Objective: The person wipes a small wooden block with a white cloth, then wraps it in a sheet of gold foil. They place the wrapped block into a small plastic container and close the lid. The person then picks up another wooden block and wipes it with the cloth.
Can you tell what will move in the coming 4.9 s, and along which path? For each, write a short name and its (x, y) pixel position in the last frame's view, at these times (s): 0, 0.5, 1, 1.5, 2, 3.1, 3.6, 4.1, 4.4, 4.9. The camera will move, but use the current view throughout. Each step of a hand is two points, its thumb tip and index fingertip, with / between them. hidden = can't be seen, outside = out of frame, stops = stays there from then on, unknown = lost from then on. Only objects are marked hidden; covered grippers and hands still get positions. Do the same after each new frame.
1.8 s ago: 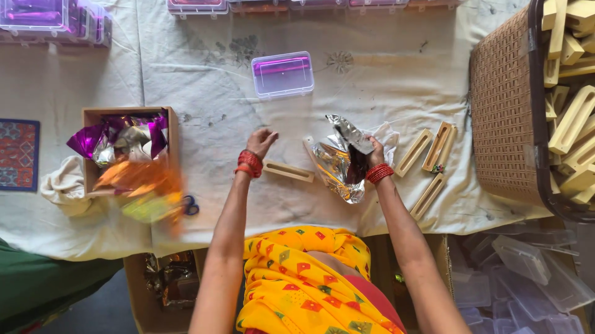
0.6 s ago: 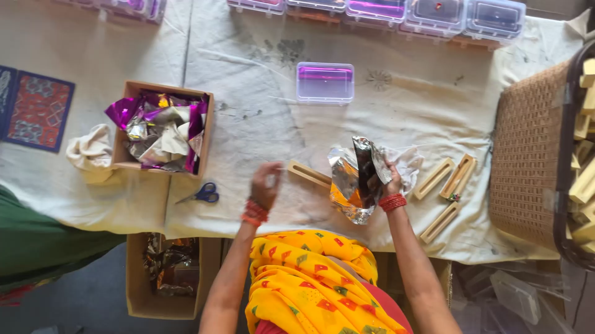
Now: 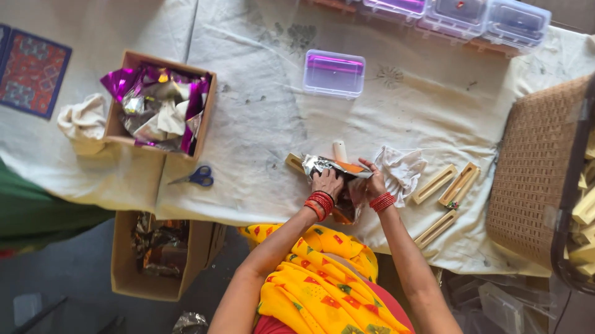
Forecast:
gold and silver foil sheet: (333, 181) (340, 197) (349, 183) (397, 181) (398, 184) (325, 158) (298, 169) (359, 174) (346, 181) (345, 169)
brown and silver foil sheet: (351, 186) (350, 169) (371, 173) (433, 182) (434, 166) (479, 177) stops
slotted wooden block: (296, 162) (296, 162) (296, 162) (296, 162) (296, 162) hidden hidden (417, 153) (407, 155) (409, 160)
smooth pale wooden block: (339, 152) (339, 152) (339, 152) (339, 152) (339, 152) hidden (333, 159) (434, 163) (426, 165) (423, 182)
white cloth: (402, 173) (402, 173) (402, 173) (402, 173) (402, 173) (402, 173) (402, 173) (450, 175) (448, 179) (447, 182)
left hand: (336, 191)/(338, 180) (335, 176)/(336, 164) (346, 155)/(335, 139) (395, 154)/(391, 151) (397, 149)/(389, 153) (314, 136)/(315, 138) (284, 141)/(289, 142) (353, 157)/(357, 165) (344, 154)/(343, 164) (339, 152)/(325, 134)
right hand: (364, 166)/(358, 159) (357, 171)/(358, 162) (384, 166)/(384, 156) (446, 174)/(452, 163) (454, 182)/(475, 173) (373, 170)/(379, 156) (328, 178)/(324, 162) (412, 169)/(423, 159) (401, 172)/(413, 160) (345, 189)/(350, 170)

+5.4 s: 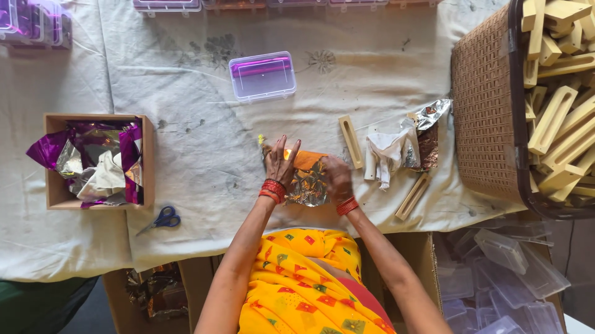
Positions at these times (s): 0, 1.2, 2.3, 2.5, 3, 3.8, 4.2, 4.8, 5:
gold and silver foil sheet: (301, 174) (311, 170) (308, 183) (305, 187) stops
slotted wooden block: (351, 142) (321, 153) (300, 152) (300, 158) (294, 164) (295, 160) (294, 161) (307, 160) (307, 162)
left hand: (290, 167)/(299, 142) (308, 143)/(308, 122) (312, 181)/(317, 164) (304, 189)/(309, 169) (280, 217)/(283, 200) (285, 210)/(281, 211) (276, 228)/(269, 228) (290, 168)/(297, 154) (290, 170)/(298, 156)
right hand: (323, 172)/(325, 158) (325, 170)/(326, 161) (317, 168)/(313, 156) (318, 170)/(312, 160) (307, 171)/(303, 163) (311, 166)/(304, 160) (311, 166)/(303, 161) (335, 158)/(333, 151) (423, 140)/(427, 133)

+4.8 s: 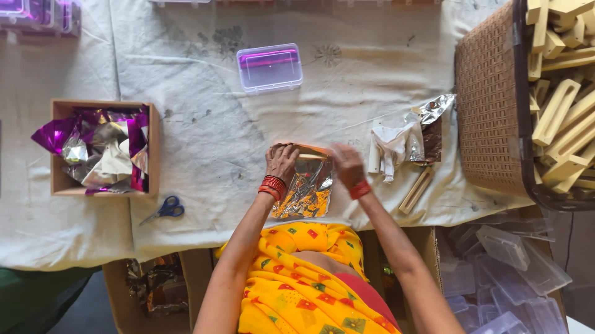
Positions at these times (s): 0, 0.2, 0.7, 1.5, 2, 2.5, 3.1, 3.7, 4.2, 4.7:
slotted wooden block: (307, 154) (307, 155) (309, 156) (307, 157) (307, 155) (305, 157) (292, 157) (294, 161) (300, 163) (300, 163)
smooth pale wooden block: (374, 153) (374, 153) (374, 153) (374, 153) (374, 153) (347, 155) (311, 158) (295, 154) (299, 157) (300, 158)
slotted wooden block: hidden hidden (415, 129) (424, 139) (420, 138) stops
left hand: (291, 162)/(297, 148) (290, 164)/(298, 149) (291, 165)/(297, 150) (288, 163)/(296, 149) (288, 165)/(296, 149) (287, 165)/(294, 147) (279, 164)/(280, 146) (276, 162)/(274, 145) (278, 165)/(274, 141) (276, 164)/(266, 148)
right hand: (336, 152)/(333, 145) (423, 134)/(426, 128) (406, 144)/(420, 135) (430, 142)/(417, 138) (421, 141)/(415, 142) (365, 161)/(376, 149) (321, 177)/(325, 157) (317, 162)/(309, 147) (325, 167)/(322, 141) (324, 165)/(331, 158)

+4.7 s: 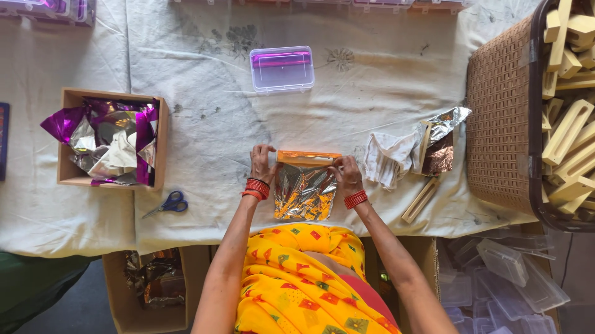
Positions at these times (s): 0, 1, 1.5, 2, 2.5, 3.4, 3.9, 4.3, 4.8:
left hand: (280, 165)/(272, 148) (278, 164)/(278, 149) (280, 164)/(279, 151) (294, 152)/(290, 139) (292, 152)/(294, 149) (292, 160)/(292, 156) (310, 157)/(305, 146) (304, 158)/(299, 150) (303, 152)/(303, 151)
right hand: (329, 168)/(336, 161) (331, 167)/(328, 152) (326, 168)/(325, 151) (331, 166)/(330, 151) (335, 165)/(332, 150) (327, 163)/(322, 151) (326, 163)/(322, 151) (326, 156)/(319, 147) (313, 205)/(308, 189)

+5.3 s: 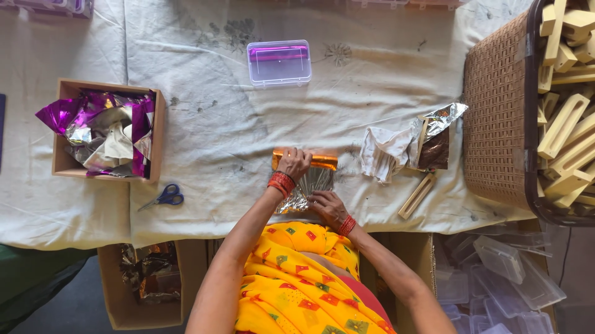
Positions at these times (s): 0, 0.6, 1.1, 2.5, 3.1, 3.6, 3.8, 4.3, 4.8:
gold and silver foil sheet: (305, 178) (305, 163) (307, 150) (304, 159) (304, 161) (306, 162) (309, 158) (305, 163) (306, 165)
left hand: (304, 158)/(303, 156) (304, 148)/(303, 139) (300, 131)/(304, 128) (296, 141)/(297, 136) (298, 152)/(298, 134) (298, 152)/(300, 143) (299, 152)/(302, 144) (300, 161)/(300, 147) (298, 166)/(298, 157)
right hand: (313, 209)/(309, 203) (311, 191)/(309, 188) (311, 179)/(312, 173) (314, 150)/(313, 134) (319, 146)/(313, 138) (319, 153)/(317, 144) (320, 147)/(316, 137) (318, 159)/(313, 152) (313, 162)/(315, 156)

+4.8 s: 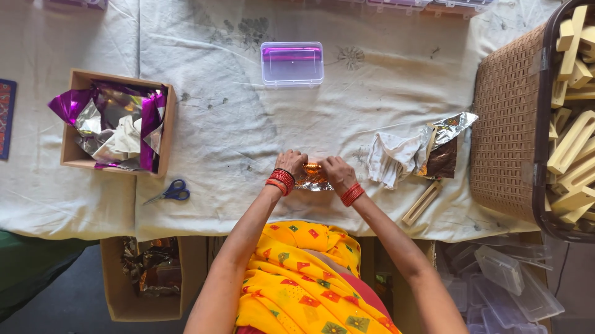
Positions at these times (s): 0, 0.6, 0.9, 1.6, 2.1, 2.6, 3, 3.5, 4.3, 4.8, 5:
gold and silver foil sheet: (312, 173) (309, 179) (308, 182) (310, 187) (309, 191) (299, 138) (295, 126) (300, 86) (298, 83) (298, 79) (298, 75)
small clear plastic container: (292, 64) (292, 64) (292, 64) (292, 64) (292, 64) (292, 64) (291, 59) (289, 48) (289, 43) (290, 40) (291, 38)
left hand: (304, 172)/(304, 164) (302, 183)/(304, 169) (300, 186)/(300, 175) (298, 192)/(301, 180) (294, 194)/(295, 187) (280, 150)/(276, 139) (277, 139)/(272, 126) (282, 97)/(278, 87) (282, 83)/(282, 73) (282, 74)/(283, 76) (279, 72)/(279, 66)
right hand: (320, 170)/(322, 164) (321, 179)/(319, 174) (321, 183)/(318, 177) (319, 194)/(320, 180) (318, 198)/(320, 186) (321, 110)/(320, 98) (313, 93)/(312, 86) (316, 58)/(317, 54) stops

